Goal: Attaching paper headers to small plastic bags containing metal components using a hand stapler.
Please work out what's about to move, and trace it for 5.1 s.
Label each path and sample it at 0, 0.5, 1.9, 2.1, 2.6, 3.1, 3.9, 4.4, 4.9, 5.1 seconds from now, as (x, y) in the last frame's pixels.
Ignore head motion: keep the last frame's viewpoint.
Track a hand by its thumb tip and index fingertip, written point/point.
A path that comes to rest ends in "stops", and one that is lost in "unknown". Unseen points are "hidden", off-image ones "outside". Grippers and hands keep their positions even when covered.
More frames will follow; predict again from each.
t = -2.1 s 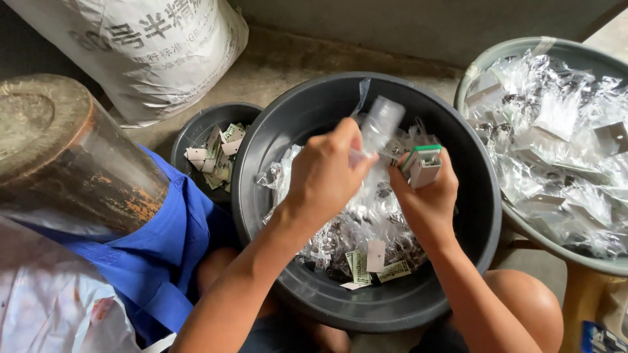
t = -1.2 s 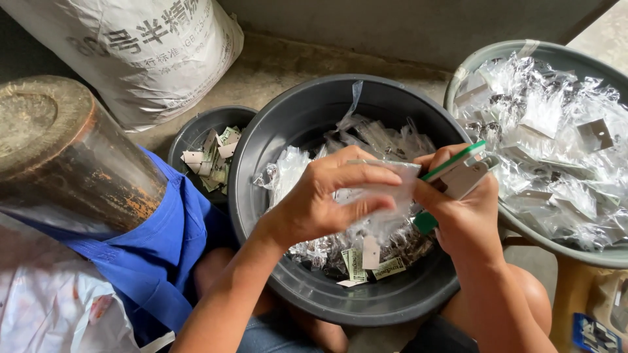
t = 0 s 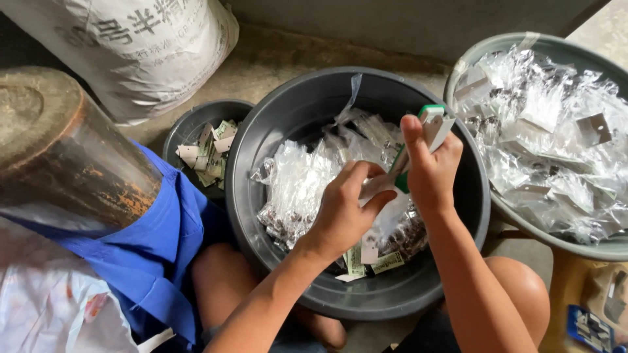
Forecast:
green and white hand stapler: (420, 145) (415, 147) (405, 178) (408, 181) (404, 177) (445, 191) (419, 218) (433, 243) (433, 239) (430, 236)
bunch of clear plastic bags with paper header: (379, 194) (376, 201) (379, 215) (381, 216) (394, 237) hidden hidden hidden hidden hidden
strip of metal staples: hidden hidden hidden hidden hidden hidden hidden hidden (603, 251) (526, 222)
left hand: (394, 193)/(382, 176) (376, 190)/(369, 186) (385, 206)/(381, 199) (383, 204)/(379, 195) (398, 224)/(385, 204) (415, 211)/(408, 182) (420, 190)/(422, 195) (456, 219)/(447, 234) (444, 239)/(426, 251) (435, 240)/(417, 251)
right hand: (402, 119)/(408, 147) (406, 121)/(405, 140) (385, 179)/(390, 156) (398, 173)/(396, 157) (392, 153)/(396, 180) (462, 168)/(440, 173) (608, 272)/(605, 261) (599, 311)/(601, 312) (597, 263)/(608, 260) (537, 241)/(548, 231)

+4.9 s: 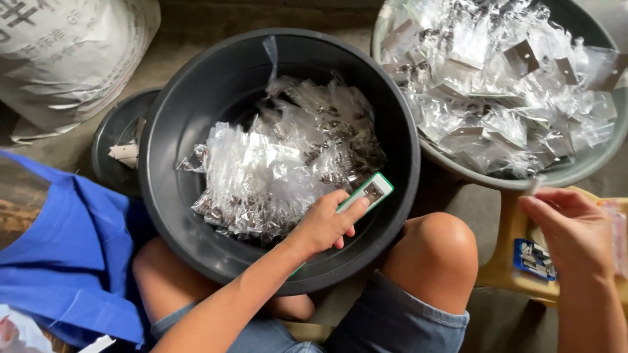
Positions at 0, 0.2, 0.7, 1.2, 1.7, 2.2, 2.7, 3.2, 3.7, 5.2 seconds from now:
green and white hand stapler: (358, 203) (354, 201) (332, 230) (328, 238) (330, 240) (321, 246) (322, 251) (317, 254) (316, 255) (381, 112)
strip of metal staples: (533, 187) (447, 171) (360, 191) (344, 207) (347, 204) (346, 216) (350, 215) (344, 224) (341, 228) hidden
left hand: (366, 202)/(355, 217) (357, 204)/(344, 218) (352, 212)/(352, 203) (341, 214)/(354, 203) (346, 219)/(355, 201) (342, 230)/(361, 213) (343, 229)/(365, 216) (338, 242)/(359, 207) (337, 243)/(357, 210) (302, 158)/(297, 149)
right hand: (528, 200)/(538, 195) (459, 189)/(468, 177) (367, 200)/(363, 196) (360, 209)/(354, 209) (362, 211)/(359, 200) (364, 217)/(355, 214) (370, 215)/(360, 215) (366, 222)/(357, 222) (363, 227)/(348, 222) (367, 100)/(373, 82)

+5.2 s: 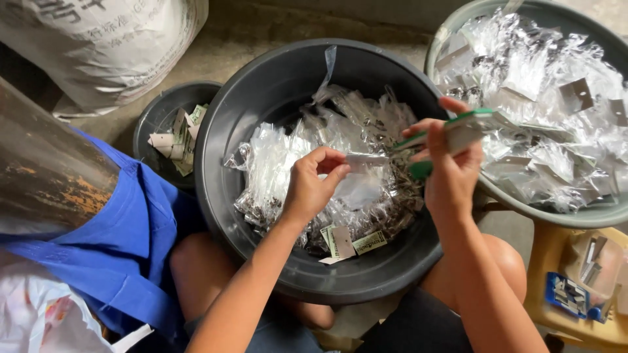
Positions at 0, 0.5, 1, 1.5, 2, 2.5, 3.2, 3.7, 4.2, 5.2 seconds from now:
green and white hand stapler: (449, 137) (404, 141) (443, 144) (429, 167) (403, 175) (406, 168) (428, 161) (519, 158) (575, 157) (563, 165)
bunch of clear plastic bags with paper header: (363, 178) (376, 203) (358, 192) (378, 163) (373, 163) (346, 128) (396, 188) (533, 149) (627, 122) hidden
left hand: (351, 170)/(348, 162) (381, 186)/(373, 176) (352, 187)/(347, 176) (365, 158)/(357, 145) (370, 177)/(369, 154) (310, 111)/(326, 114) (411, 214)/(410, 193) (359, 226)/(364, 217) (348, 230)/(353, 224) (370, 247)/(378, 243)
right hand: (440, 125)/(442, 107) (397, 124)/(391, 134) (420, 124)/(415, 137) (395, 176)/(412, 160) (385, 176)/(400, 167) (380, 182)/(393, 173) (422, 184)/(433, 163) unknown

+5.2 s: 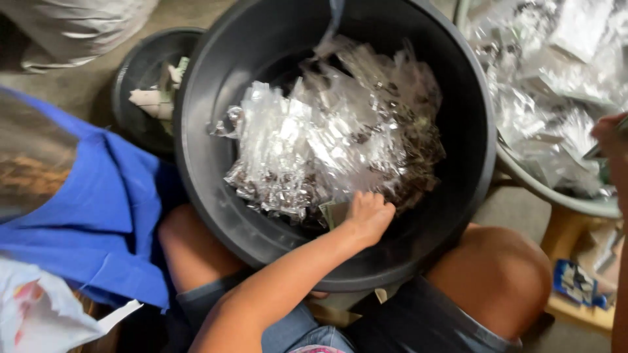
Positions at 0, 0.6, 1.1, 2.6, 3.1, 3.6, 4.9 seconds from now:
green and white hand stapler: (606, 142) (449, 123) (475, 121) (508, 118) (424, 127) (475, 113) (485, 123)
printed paper header with clear plastic bags: hidden (396, 136) (417, 125) (365, 138) (387, 175) (410, 120) (398, 118)
left hand: (375, 220)/(383, 216) (301, 76)/(298, 93) (273, 96)/(268, 121) (366, 151)/(361, 149) (390, 176)/(378, 177) (299, 77)/(285, 97) (389, 137)/(382, 78)
right hand: (597, 125)/(602, 125) (415, 133)/(422, 119) (440, 123)/(453, 120) (503, 95)/(518, 68) (421, 96)/(426, 127) (434, 115)/(444, 105) (425, 128)/(450, 117)

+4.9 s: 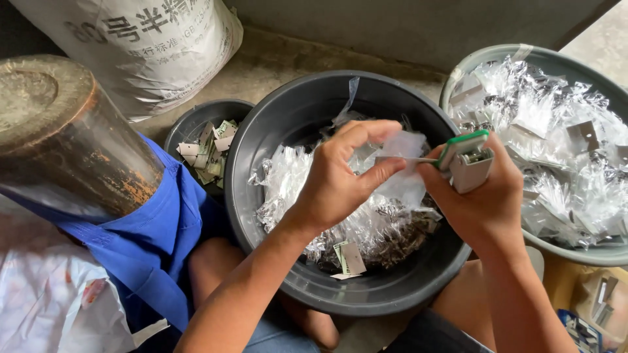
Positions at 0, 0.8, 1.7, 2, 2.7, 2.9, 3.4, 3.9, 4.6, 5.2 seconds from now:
green and white hand stapler: (465, 161) (430, 156) (461, 169) (465, 172) (445, 157) (469, 155) (462, 166) (433, 139) (442, 149) (414, 155)
printed paper header with clear plastic bags: (404, 165) (392, 199) (410, 164) (408, 173) (407, 147) (394, 157) (391, 180) (389, 192) (363, 190) (379, 201)
left hand: (403, 164)/(398, 128) (393, 194)/(391, 192) (279, 172)/(289, 182) (287, 161)/(291, 173) (405, 157)/(389, 155) (411, 160)/(393, 110) (392, 177)/(410, 165) (399, 186)/(401, 174) (372, 187)/(360, 178) (374, 195)/(365, 193)
right hand: (426, 164)/(442, 156) (423, 137)/(418, 161) (435, 170)/(442, 163) (436, 172)/(443, 165) (412, 155)/(433, 149) (421, 158)/(444, 149) (417, 169)/(437, 161) (419, 119)/(419, 142) (451, 125)/(435, 143) (403, 131)/(405, 152)

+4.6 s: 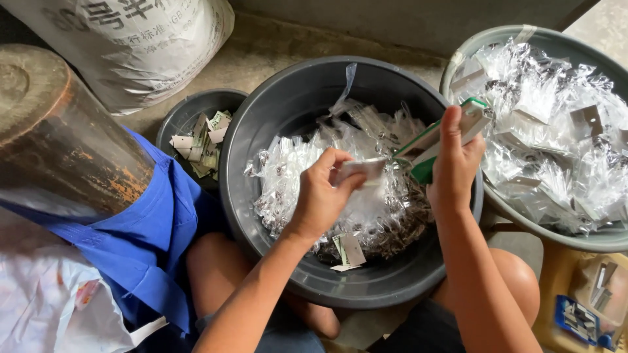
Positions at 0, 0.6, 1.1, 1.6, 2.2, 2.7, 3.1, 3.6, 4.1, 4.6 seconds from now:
green and white hand stapler: (444, 137) (414, 144) (396, 159) (451, 155) (401, 190) (417, 186) (430, 176) (505, 153) (532, 182) (552, 203)
printed paper header with clear plastic bags: (361, 181) (378, 193) (382, 212) (365, 191) (376, 172) (374, 156) (374, 205) (440, 206) outside hidden
left hand: (370, 178)/(358, 169) (373, 186)/(364, 184) (384, 200)/(372, 189) (358, 190)/(350, 181) (369, 188)/(367, 166) (353, 162)/(323, 105) (385, 198)/(388, 194) (394, 255)/(399, 238) (348, 247)/(356, 239) (339, 227)/(352, 227)
right hand: (454, 111)/(436, 130) (403, 119)/(404, 141) (379, 139)/(388, 158) (421, 149)/(426, 153) (384, 188)/(396, 183) (391, 199)/(400, 189) (407, 193)/(420, 178) (489, 171)/(499, 161) outside (546, 216)/(565, 210)

